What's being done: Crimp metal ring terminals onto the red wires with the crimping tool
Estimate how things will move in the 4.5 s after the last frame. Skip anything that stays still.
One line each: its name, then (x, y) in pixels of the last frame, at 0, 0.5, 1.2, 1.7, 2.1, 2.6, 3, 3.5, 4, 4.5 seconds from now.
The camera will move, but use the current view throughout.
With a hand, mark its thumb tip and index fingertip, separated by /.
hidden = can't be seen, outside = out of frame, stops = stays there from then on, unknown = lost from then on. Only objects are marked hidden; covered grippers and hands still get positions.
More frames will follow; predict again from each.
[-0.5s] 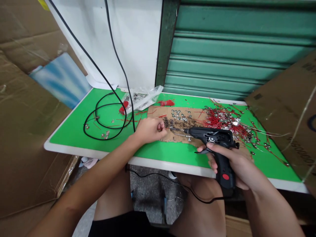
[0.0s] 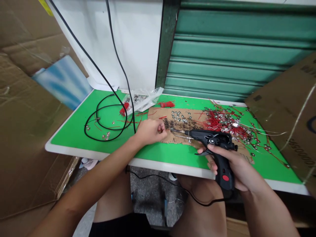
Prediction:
black soldering gun: (220, 147) (220, 146) (220, 147) (232, 146) (236, 144) (242, 148) (265, 154) (262, 153) (248, 148) (249, 150)
short red wire with metal terminal: (163, 123) (163, 123) (163, 123) (163, 122) (164, 120) (164, 121) (176, 130) (207, 121) hidden hidden
left hand: (162, 132)/(162, 132) (162, 132)/(162, 132) (162, 133)/(162, 131) (163, 133)/(163, 132) (163, 133)/(163, 132) (163, 133)/(163, 132) (171, 135)/(172, 134) (204, 117)/(203, 120) (182, 121)/(182, 120) (184, 124)/(185, 125)
right hand: (205, 144)/(199, 151) (204, 144)/(200, 152) (206, 145)/(199, 151) (227, 141)/(216, 139) (236, 141)/(222, 139) (244, 145)/(229, 137) (276, 157)/(260, 142) (269, 153)/(257, 141) (255, 148)/(239, 137) (257, 148)/(245, 138)

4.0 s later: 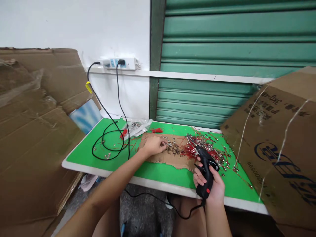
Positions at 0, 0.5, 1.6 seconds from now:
left hand: (165, 144)/(166, 144) (167, 147)/(169, 147) (161, 151)/(165, 154)

